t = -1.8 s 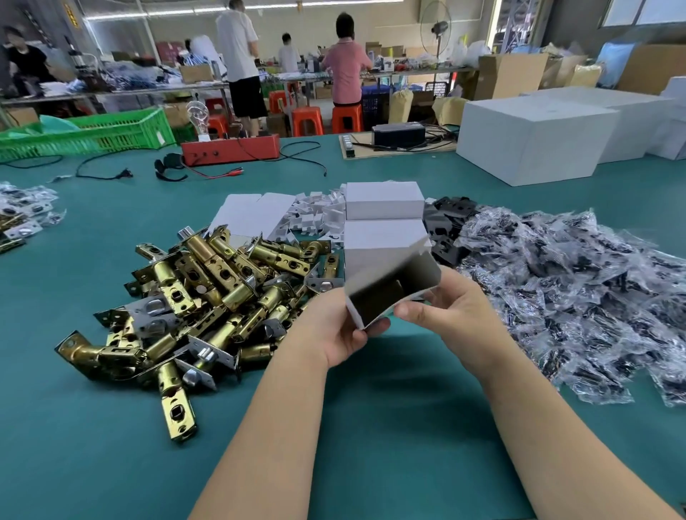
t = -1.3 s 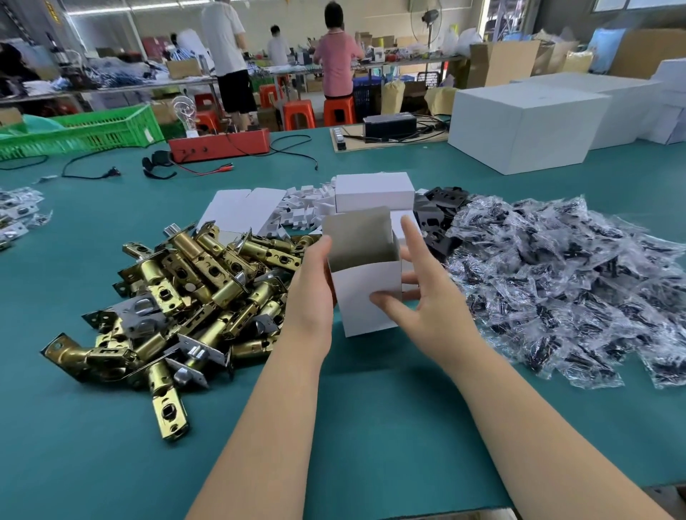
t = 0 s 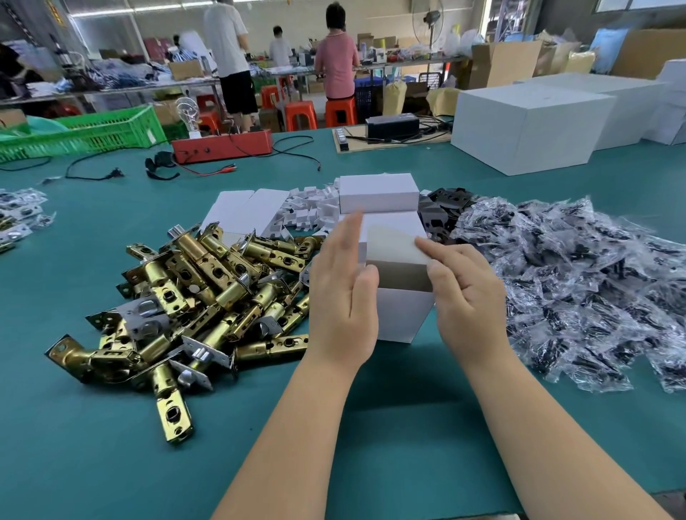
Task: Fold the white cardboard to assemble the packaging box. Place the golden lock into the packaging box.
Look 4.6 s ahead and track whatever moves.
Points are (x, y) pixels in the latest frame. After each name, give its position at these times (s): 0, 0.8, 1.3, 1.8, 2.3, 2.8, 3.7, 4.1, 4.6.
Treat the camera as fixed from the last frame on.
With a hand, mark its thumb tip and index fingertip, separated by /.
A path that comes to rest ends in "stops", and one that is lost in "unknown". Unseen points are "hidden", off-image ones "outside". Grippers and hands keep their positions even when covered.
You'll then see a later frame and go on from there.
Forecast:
white cardboard packaging box: (399, 292) (386, 301) (388, 300) (385, 297) (386, 294) (383, 295) (383, 303) (381, 297) (380, 292)
golden lock latch: (274, 256) (274, 256) (274, 256) (274, 256) (259, 227) (244, 201) (382, 227) hidden hidden
left hand: (365, 261)/(364, 206) (351, 256)/(382, 265) (350, 248)/(380, 257) (326, 240)/(339, 229) (272, 255)/(278, 261) (241, 206)/(242, 207) (388, 187)/(373, 187) (373, 217)/(362, 221) (303, 217)/(308, 216)
right hand: (435, 260)/(415, 237) (382, 274)/(384, 270) (387, 274)/(395, 256) (391, 276)/(413, 247) (393, 275)/(413, 251) (391, 278)/(410, 251) (385, 281)/(405, 251) (382, 284)/(402, 252) (394, 291)/(395, 257)

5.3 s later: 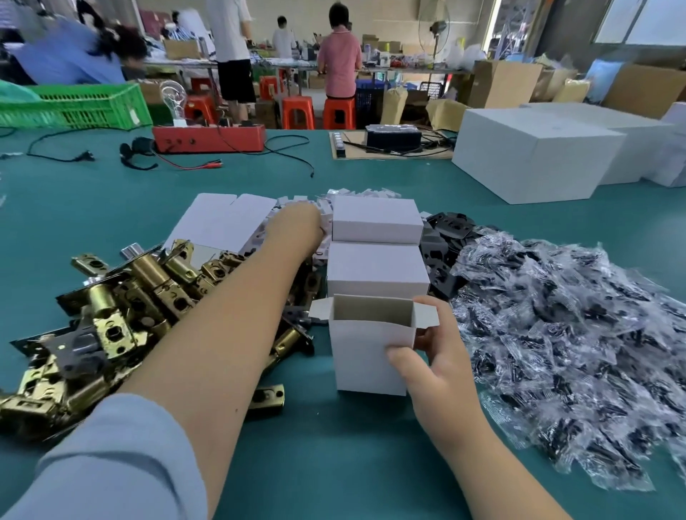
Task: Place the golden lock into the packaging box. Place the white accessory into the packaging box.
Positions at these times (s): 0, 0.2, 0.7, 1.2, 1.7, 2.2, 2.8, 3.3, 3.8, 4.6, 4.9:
white cardboard packaging box: (371, 345) (370, 347) (387, 367) (388, 370) (383, 363) (385, 362) (389, 367) (390, 364) (393, 366) (388, 364) (386, 373)
white plastic accessory: hidden (294, 186) (402, 293) (398, 302) (401, 296) (407, 310) (416, 324) (415, 312) (414, 314) (367, 329) (402, 339)
left hand: (305, 227)/(307, 226) (284, 195)/(298, 184) (395, 290)/(403, 269) (426, 309)/(397, 280) (396, 299)/(408, 278) (398, 299)/(398, 291) (413, 314)/(417, 296) (402, 309)/(399, 302) (405, 307)/(409, 295) (337, 308)/(364, 298) (404, 330)/(391, 313)
right hand: (392, 351)/(393, 311) (390, 347)/(392, 311) (392, 347)/(393, 315) (388, 337)/(383, 307) (397, 342)/(389, 306) (400, 346)/(392, 311) (398, 334)/(416, 271) (416, 324)/(415, 269) (408, 331)/(400, 273) (416, 371)/(398, 321) (416, 345)/(400, 324)

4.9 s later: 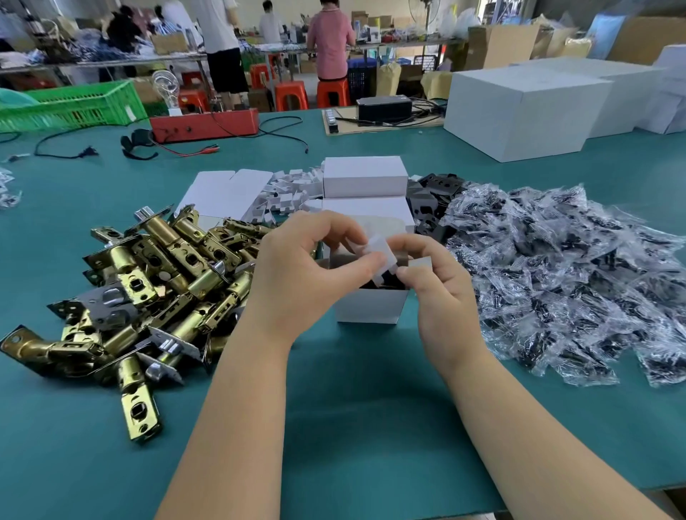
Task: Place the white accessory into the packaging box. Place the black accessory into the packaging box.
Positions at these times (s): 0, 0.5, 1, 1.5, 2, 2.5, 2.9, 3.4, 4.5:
white cardboard packaging box: (371, 295) (370, 282) (370, 283) (366, 280) (367, 281) (367, 280) (374, 292) (376, 299) (391, 267)
black strike plate: hidden hidden hidden hidden (434, 211) (457, 202) (414, 211) (399, 222) (403, 231)
left hand: (380, 249)/(368, 237) (339, 251)/(361, 217) (347, 234)/(363, 226) (343, 238)/(359, 228) (345, 235)/(360, 228) (350, 239)/(367, 226) (327, 212)/(339, 223) (372, 233)/(377, 258) (427, 279)/(337, 196)
right hand: (397, 271)/(379, 250) (398, 262)/(388, 230) (427, 232)/(414, 222) (442, 218)/(428, 219) (447, 205)/(437, 219) (466, 187)/(456, 192) (418, 217)/(426, 187) (414, 206)/(411, 184) (411, 214)/(407, 200)

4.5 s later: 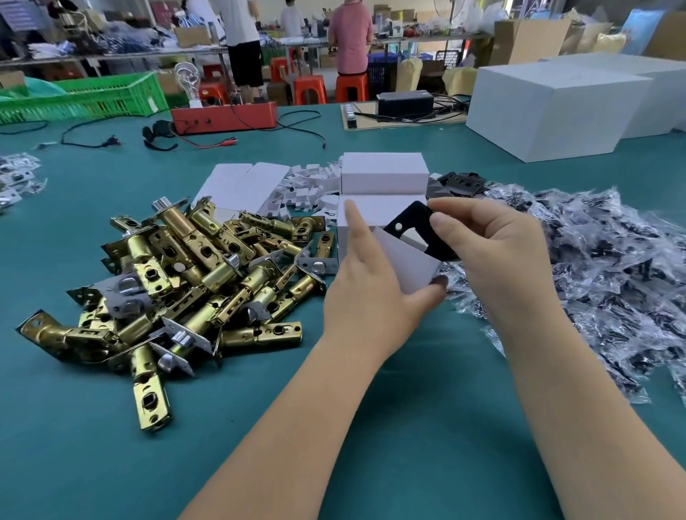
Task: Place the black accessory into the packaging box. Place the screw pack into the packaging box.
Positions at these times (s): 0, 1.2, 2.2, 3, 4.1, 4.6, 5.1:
white cardboard packaging box: (407, 268) (409, 284) (411, 285) (395, 288) (402, 279) (407, 282) (401, 280)
clear bag of screws: hidden (458, 286) (458, 195) hidden hidden hidden hidden
left hand: (445, 282)/(354, 193) (409, 315)/(412, 276) (410, 320)/(416, 279) (410, 315)/(413, 286) (392, 233)/(411, 223) (415, 247)/(418, 235) (394, 232)/(409, 220)
right hand: (431, 214)/(428, 199) (426, 301)/(438, 283) (460, 191)/(468, 153) (373, 259)/(373, 262) (423, 231)/(428, 206) (446, 244)/(433, 245) (419, 221)/(412, 219)

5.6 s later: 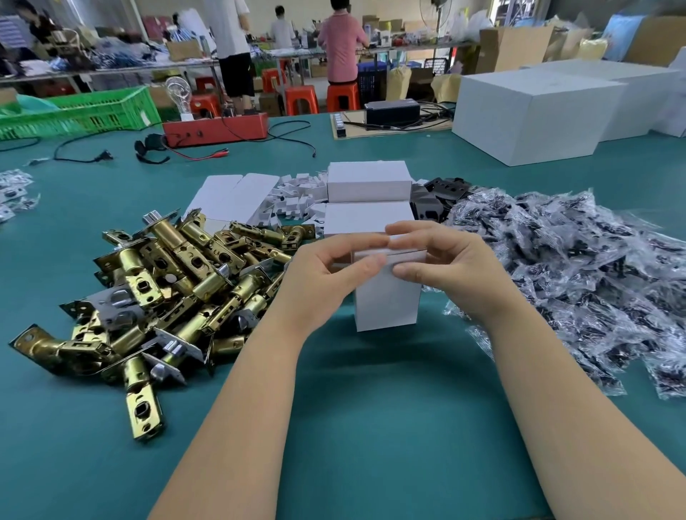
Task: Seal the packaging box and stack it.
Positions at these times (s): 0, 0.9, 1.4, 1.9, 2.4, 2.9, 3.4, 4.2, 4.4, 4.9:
white cardboard packaging box: (387, 289) (353, 217) (371, 208) stops
white cardboard packaging box: (232, 197) (232, 197) (232, 197) (232, 197) (232, 197) (232, 197) (232, 197) (233, 192) (228, 171) (268, 170)
left hand: (381, 253)/(393, 236) (310, 228)/(309, 207) (330, 246)/(329, 214) (339, 249)/(332, 204) (343, 279)/(326, 235) (342, 272)/(325, 249) (324, 273)/(311, 224) (275, 220)/(261, 218) (262, 192)/(245, 169) (241, 199)/(199, 153)
right hand: (394, 272)/(391, 248) (392, 242)/(404, 205) (407, 249)/(435, 197) (390, 256)/(416, 199) (396, 260)/(407, 247) (366, 294)/(375, 277) (368, 290)/(371, 276) (349, 298)/(344, 286) (349, 298)/(342, 287) (355, 283)/(350, 266)

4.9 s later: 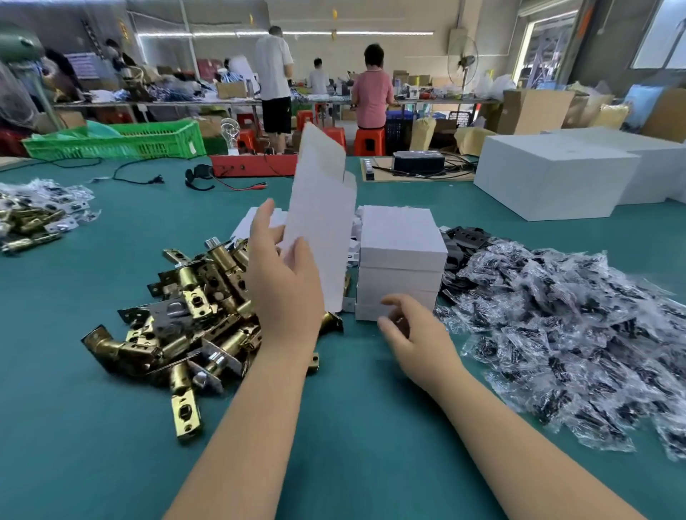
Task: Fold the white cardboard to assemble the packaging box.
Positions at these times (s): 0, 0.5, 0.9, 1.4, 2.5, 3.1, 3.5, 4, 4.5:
white cardboard packaging box: (319, 214) (404, 304) (392, 276) (413, 305) (392, 316) (403, 314) (394, 327) (415, 364) (413, 373)
left hand: (293, 236)/(265, 197) (427, 337)/(399, 292) (416, 343)/(361, 264) (424, 351)/(387, 254) (362, 267)/(355, 320) (381, 282)/(378, 240) (383, 285)/(379, 249) (377, 284)/(379, 272) (378, 281)/(396, 289)
right hand: (379, 317)/(375, 301) (420, 298)/(400, 289) (418, 311)/(404, 277) (435, 298)/(432, 291) (423, 287)/(427, 324) (415, 290)/(438, 251) (396, 310)/(412, 255) (408, 309)/(404, 296) (395, 313)/(401, 285)

